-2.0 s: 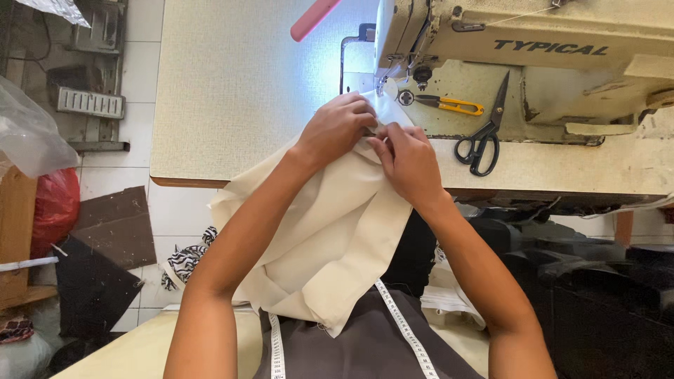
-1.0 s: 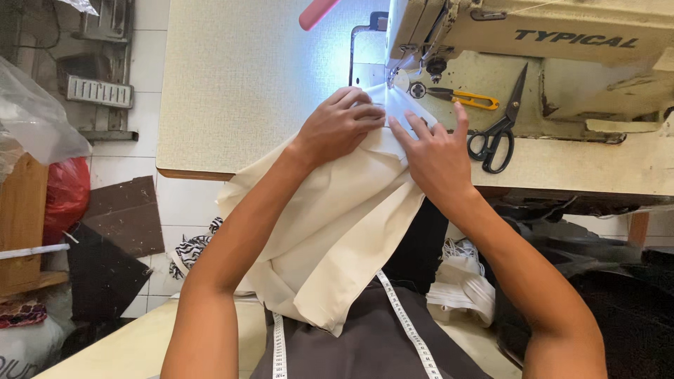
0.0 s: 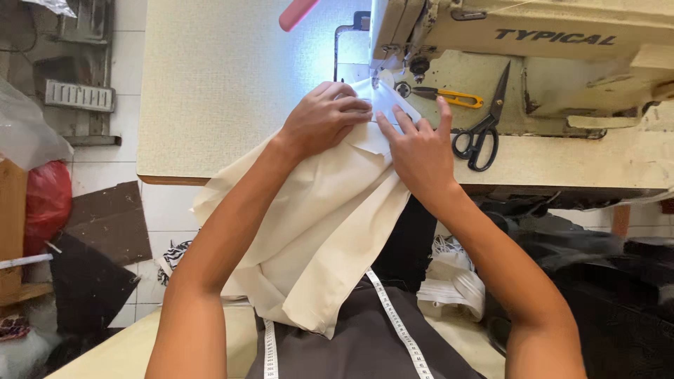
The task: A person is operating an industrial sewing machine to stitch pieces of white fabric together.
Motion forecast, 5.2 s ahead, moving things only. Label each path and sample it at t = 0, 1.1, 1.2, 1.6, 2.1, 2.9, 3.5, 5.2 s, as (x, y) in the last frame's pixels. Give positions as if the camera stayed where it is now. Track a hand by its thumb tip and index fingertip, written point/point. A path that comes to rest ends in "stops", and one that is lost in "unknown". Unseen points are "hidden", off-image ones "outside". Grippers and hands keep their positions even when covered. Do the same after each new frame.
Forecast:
white fabric piece: (314, 221) (312, 204) (311, 205) (312, 203) (314, 197) (315, 192) (326, 184) (320, 217)
left hand: (359, 118)/(371, 118) (362, 95)/(370, 99) (363, 95)/(370, 99) (362, 93)/(369, 98) (363, 87)/(369, 92) (364, 81)/(370, 84) (365, 76)/(371, 79) (368, 168)/(382, 144)
right hand: (395, 135)/(379, 116) (395, 113)/(382, 90) (395, 113)/(382, 89) (395, 112)/(384, 89) (395, 106)/(385, 83) (399, 96)/(386, 73) (566, 122)/(575, 114) unknown

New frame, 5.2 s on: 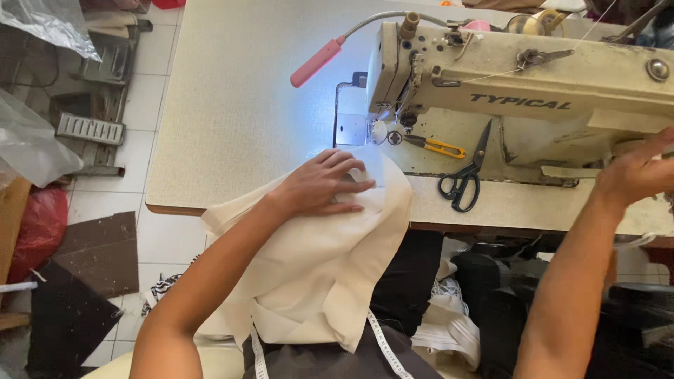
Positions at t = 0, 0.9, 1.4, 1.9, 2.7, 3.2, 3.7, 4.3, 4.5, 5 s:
yellow thread snips: (436, 146) (387, 190) (393, 186) (389, 193) (381, 185) (399, 172) (440, 159) (440, 159) (440, 159) (426, 146)
left hand: (362, 208)/(375, 187) (354, 184)/(370, 166) (355, 184)/(375, 160) (351, 183)/(359, 132) (340, 178)/(344, 184) (341, 179)/(343, 184) (341, 183)/(344, 187) (344, 184)/(344, 189) (343, 184)/(345, 187) (351, 192)/(356, 189)

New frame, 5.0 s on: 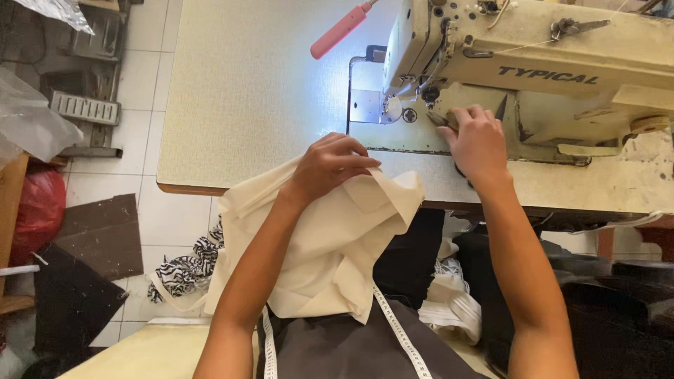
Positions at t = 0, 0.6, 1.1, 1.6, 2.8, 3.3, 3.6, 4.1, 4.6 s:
white fabric piece: (326, 237) (319, 242) (313, 244) (307, 241) (333, 250) (336, 252) (332, 255) (318, 250) (298, 259)
yellow thread snips: (447, 122) (396, 158) (391, 169) (382, 161) hidden hidden (450, 246) (483, 160) (463, 147)
left hand: (371, 169)/(377, 165) (362, 160)/(368, 156) (358, 158)/(366, 154) (355, 155)/(364, 155) (339, 271)/(351, 222) (331, 254)/(321, 260) (316, 235)/(312, 257) (286, 212)/(285, 220) (269, 239)/(268, 251)
right hand: (441, 130)/(453, 114) (400, 167)/(402, 156) (391, 177)/(387, 174) (376, 168)/(375, 171) (368, 267)/(375, 279) (380, 280)/(378, 291) (400, 257)/(429, 224) (398, 173)/(417, 142) (312, 227)/(332, 223)

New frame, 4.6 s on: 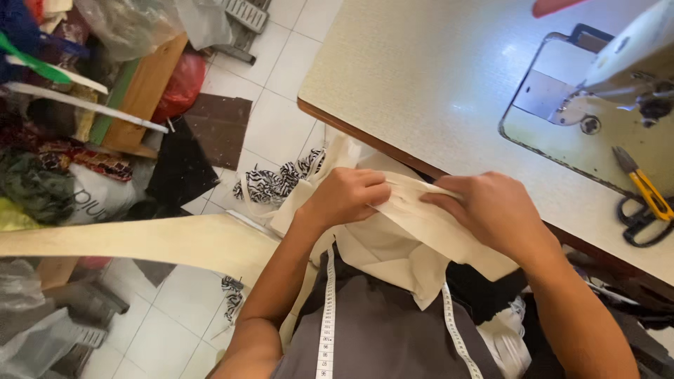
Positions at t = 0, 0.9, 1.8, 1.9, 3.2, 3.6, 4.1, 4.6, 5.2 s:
white fabric piece: (395, 221) (382, 233) (385, 235) (380, 237) (389, 117) (404, 124) (431, 105) (447, 78) (437, 82)
left hand: (375, 191)/(370, 200) (321, 188)/(317, 191) (355, 198)/(348, 199) (349, 195)/(339, 194) (525, 45)/outside (428, 113)/(384, 68) (469, 26)/outside (526, 60)/(551, 11) (547, 108)/(570, 73)
right hand: (424, 198)/(442, 202) (476, 227)/(482, 216) (470, 222)/(462, 196) (444, 219)/(450, 204) (464, 192)/(463, 195) (520, 178)/(518, 174) (518, 190)/(511, 188) (510, 190)/(511, 175) (525, 171)/(520, 162)

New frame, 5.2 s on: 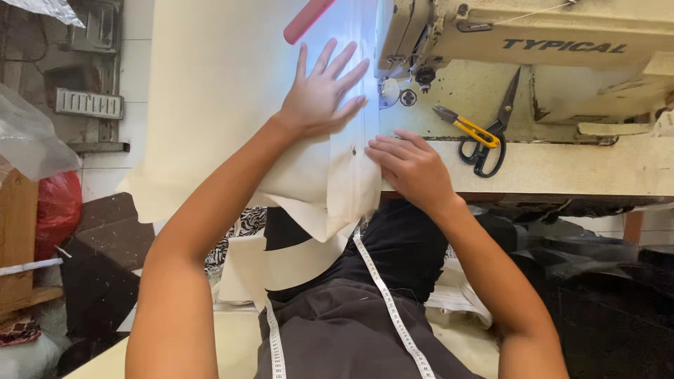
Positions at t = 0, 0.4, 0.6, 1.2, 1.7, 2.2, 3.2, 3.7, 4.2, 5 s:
white fabric piece: (263, 116) (262, 93) (261, 95) (261, 78) (263, 51) (261, 58) (268, 59) (268, 50) (273, 46) (269, 60)
left hand: (364, 98)/(368, 62) (366, 60)/(374, 38) (369, 50)/(375, 30) (371, 45)/(380, 21) (369, 59)/(374, 34) (368, 107)/(381, 74) (365, 110)/(376, 84) (372, 106)/(379, 80) (373, 107)/(386, 77) (356, 115)/(364, 91)
right hand: (376, 157)/(367, 152) (388, 128)/(380, 121) (390, 117)/(381, 111) (388, 114)/(381, 102) (386, 125)/(377, 113) (386, 124)/(377, 114) (590, 119)/(603, 116) (578, 123)/(585, 125) (653, 115)/(665, 111) (639, 152)/outside

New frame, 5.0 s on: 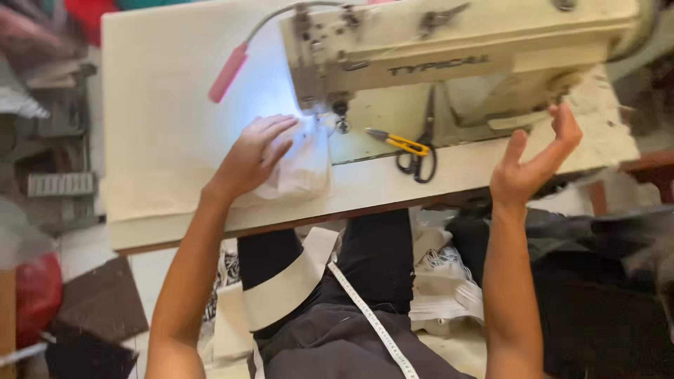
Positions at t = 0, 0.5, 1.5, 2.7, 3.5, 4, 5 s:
white fabric piece: (205, 116) (211, 141) (225, 156) (209, 122) (213, 137) (211, 138) (210, 118)
left hand: (293, 149)/(297, 127) (306, 207)/(309, 192) (317, 185)/(313, 193) (308, 175)/(308, 175) (313, 185)/(310, 186) (318, 194)/(319, 192) (317, 161)/(317, 162)
right hand: (522, 137)/(557, 109) (336, 182)/(333, 179) (336, 186)/(334, 180) (318, 167)/(315, 166) (320, 181)/(319, 185) (325, 187)/(323, 191) (327, 161)/(324, 161)

